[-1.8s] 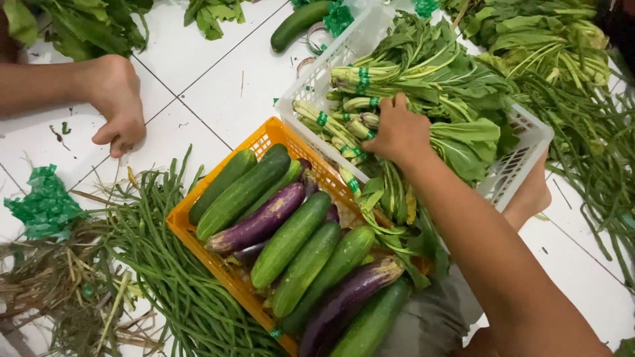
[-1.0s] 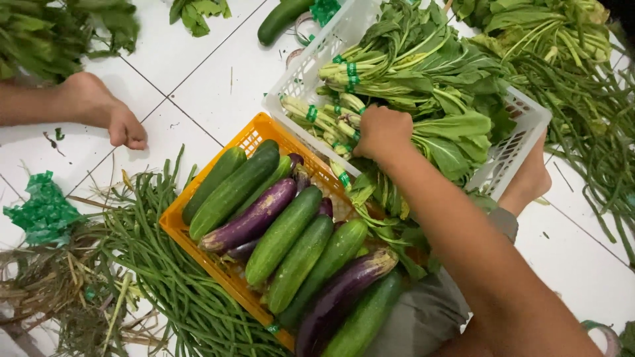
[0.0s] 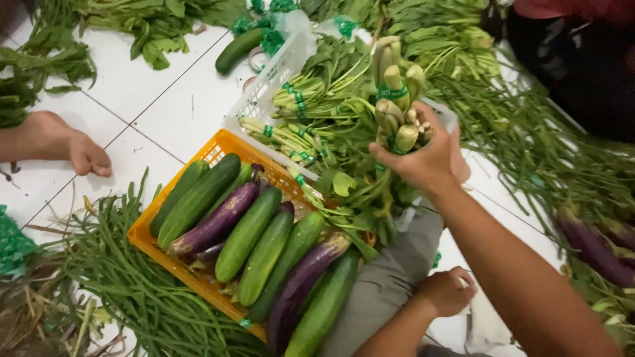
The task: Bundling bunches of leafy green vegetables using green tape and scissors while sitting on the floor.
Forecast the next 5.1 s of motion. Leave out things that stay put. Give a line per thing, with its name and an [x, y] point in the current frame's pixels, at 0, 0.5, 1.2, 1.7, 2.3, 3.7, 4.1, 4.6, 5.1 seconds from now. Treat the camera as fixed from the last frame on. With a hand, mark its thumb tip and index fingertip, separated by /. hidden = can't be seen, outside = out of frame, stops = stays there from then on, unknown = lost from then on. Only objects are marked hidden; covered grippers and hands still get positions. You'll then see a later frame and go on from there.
bunch of taped leafy greens: [395, 134] [394, 118] [384, 112] [449, 103] outside outside outside outside outside
left hand: [471, 290]/[467, 290] [409, 282]/[407, 273] [397, 232]/[398, 205] [351, 200]/[342, 192] [341, 214]/[335, 208] outside outside outside outside
right hand: [374, 149]/[409, 103] [377, 132]/[420, 100] [359, 113]/[406, 81] [465, 65]/[533, 48] outside outside outside outside outside

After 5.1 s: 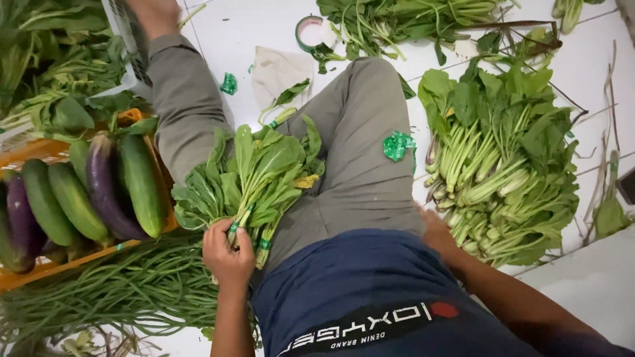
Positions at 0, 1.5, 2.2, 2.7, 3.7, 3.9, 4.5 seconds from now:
bunch of taped leafy greens: [253, 188] [250, 190] [254, 183] [246, 192] [241, 192] stops
small bundle of greens with yellow leaf: [248, 196] [242, 200] [245, 196] [235, 204] [162, 204] [173, 198] [172, 197]
left hand: [238, 227]/[235, 222] [236, 235]/[230, 226] [235, 224]/[232, 219] [232, 230]/[228, 226] [185, 238]/[198, 233] [189, 234]/[205, 230] [188, 236]/[207, 233]
right hand: [421, 231]/[420, 206] [412, 184]/[413, 152] [422, 210]/[420, 200] [419, 257]/[412, 245] [297, 186]/[299, 189] [296, 186]/[299, 187] [300, 179]/[304, 178]

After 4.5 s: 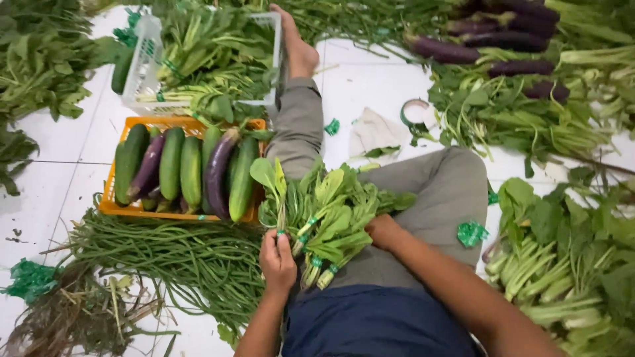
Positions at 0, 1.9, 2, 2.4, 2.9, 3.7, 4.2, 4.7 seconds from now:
black and orange scissors: hidden [429, 250] [429, 250] [429, 250] [429, 250] [429, 250] [427, 263] [449, 283]
left hand: [278, 235]/[289, 240] [288, 237]/[292, 234] [288, 236]/[291, 234] [292, 236]/[293, 233] [288, 233]/[289, 230] [274, 231]/[284, 227] [301, 242]/[299, 223] [314, 248]/[307, 215]

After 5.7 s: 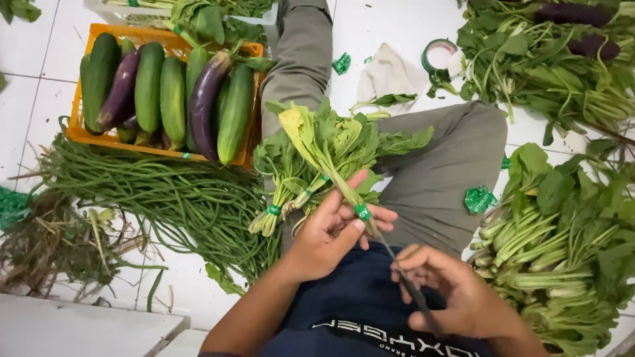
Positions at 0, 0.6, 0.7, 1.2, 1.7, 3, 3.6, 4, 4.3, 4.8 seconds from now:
small bundle of greens with yellow leaf: [327, 167] [337, 173] [342, 177] [335, 174] [326, 186] [340, 178] [347, 182] [343, 186] [341, 183] [356, 184]
black and orange scissors: [403, 274] [401, 277] [400, 277] [402, 273] [408, 266] [407, 274] [403, 267] [448, 256] [432, 250] [424, 228]
left hand: [360, 225]/[364, 173] [369, 239]/[376, 187] [372, 243]/[381, 191] [369, 241]/[382, 208] [366, 239]/[378, 228] [368, 235]/[375, 197] [375, 240]/[382, 202] [365, 243]/[375, 215] [372, 240]/[375, 210] [383, 247]/[389, 218]
right hand: [413, 325]/[402, 276] [406, 317]/[395, 270] [405, 316]/[396, 269] [401, 299]/[395, 258] [414, 284]/[400, 258] [407, 307]/[396, 264] [410, 299]/[401, 258] [463, 288]/[434, 251] [424, 294]/[426, 238] [396, 241]/[418, 216]

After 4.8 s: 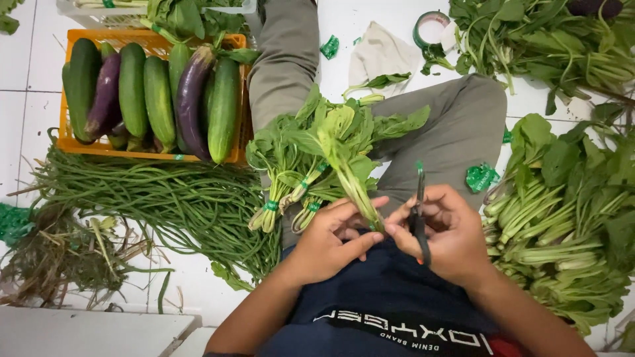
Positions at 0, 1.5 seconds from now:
small bundle of greens with yellow leaf: [347, 176] [305, 178]
black and orange scissors: [419, 216] [500, 193]
left hand: [378, 238]/[383, 208] [346, 219]/[340, 191]
right hand: [391, 231]/[412, 204] [501, 186]/[504, 177]

